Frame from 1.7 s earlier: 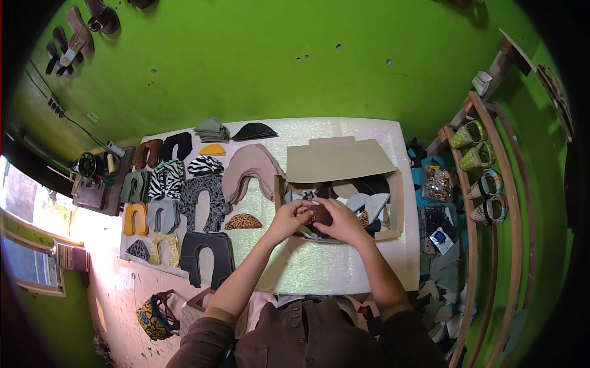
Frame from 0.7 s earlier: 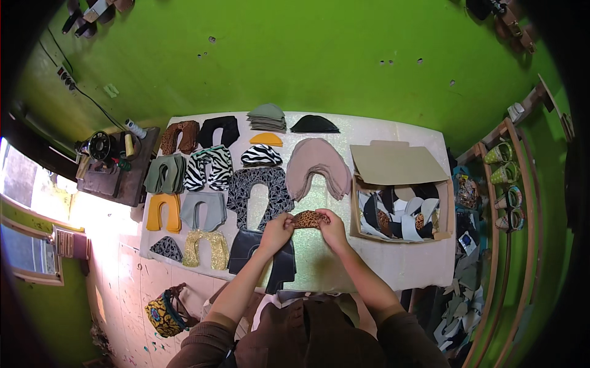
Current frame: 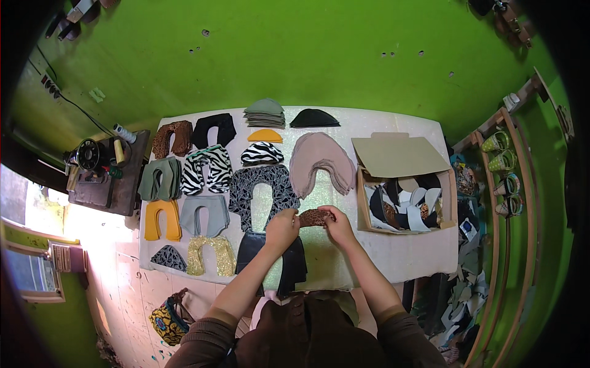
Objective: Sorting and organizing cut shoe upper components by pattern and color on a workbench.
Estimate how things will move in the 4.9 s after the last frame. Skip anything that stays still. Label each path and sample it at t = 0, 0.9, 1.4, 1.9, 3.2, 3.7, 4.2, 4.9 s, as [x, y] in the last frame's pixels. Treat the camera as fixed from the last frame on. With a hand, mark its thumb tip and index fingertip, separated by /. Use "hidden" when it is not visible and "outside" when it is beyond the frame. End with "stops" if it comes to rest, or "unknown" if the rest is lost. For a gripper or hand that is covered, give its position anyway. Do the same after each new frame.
left hand: [296, 218]/[296, 213] [310, 226]/[312, 209] [311, 229]/[311, 210] [318, 240]/[309, 218] [386, 206]/[384, 199] [381, 208]/[379, 201] [391, 204]/[384, 194] [395, 200]/[396, 198]
right hand: [325, 218]/[320, 209] [322, 228]/[320, 207] [323, 230]/[321, 209] [318, 239]/[324, 216] [396, 204]/[394, 199] [379, 213]/[380, 205] [397, 197]/[394, 192] [409, 205]/[411, 193]

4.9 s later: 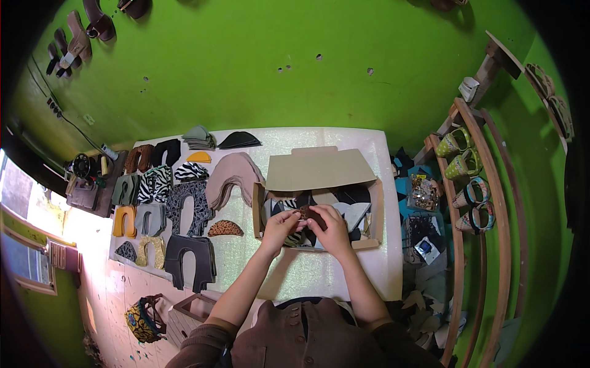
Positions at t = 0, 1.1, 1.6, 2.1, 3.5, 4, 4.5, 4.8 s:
leopard-print half-moon piece: [306, 215] [305, 222] [306, 226] [307, 227] [309, 225] [304, 230] [285, 235] [248, 229]
left hand: [297, 214]/[302, 213] [300, 218]/[307, 218] [302, 222]/[307, 224] [304, 221]/[309, 222] [304, 220]/[311, 222] [298, 221]/[304, 225] [266, 231]/[270, 223] [247, 239]/[248, 230]
right hand: [312, 219]/[315, 207] [310, 221]/[313, 215] [309, 222]/[313, 215] [312, 221]/[313, 217] [317, 219]/[320, 217] [308, 232]/[309, 225] [289, 227]/[287, 220] [259, 229]/[257, 221]

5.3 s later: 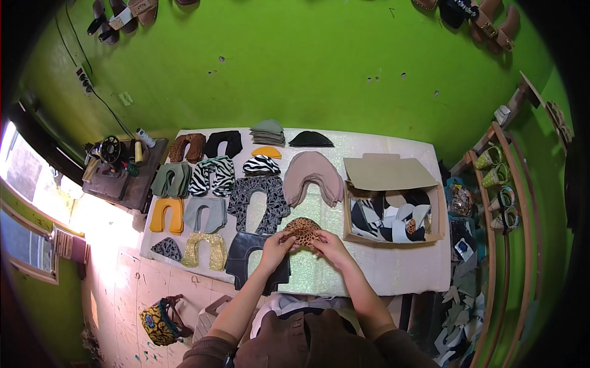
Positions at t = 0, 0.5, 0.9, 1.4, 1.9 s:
leopard-print half-moon piece: [303, 236] [302, 232] [305, 223] stops
left hand: [294, 238]/[295, 235] [291, 235]/[286, 232] [292, 226]/[287, 225] [291, 228]/[285, 226] [299, 237]/[300, 218]
right hand: [312, 240]/[310, 232] [314, 233]/[313, 227] [315, 224]/[316, 218] [315, 228]/[317, 220] [302, 239]/[304, 212]

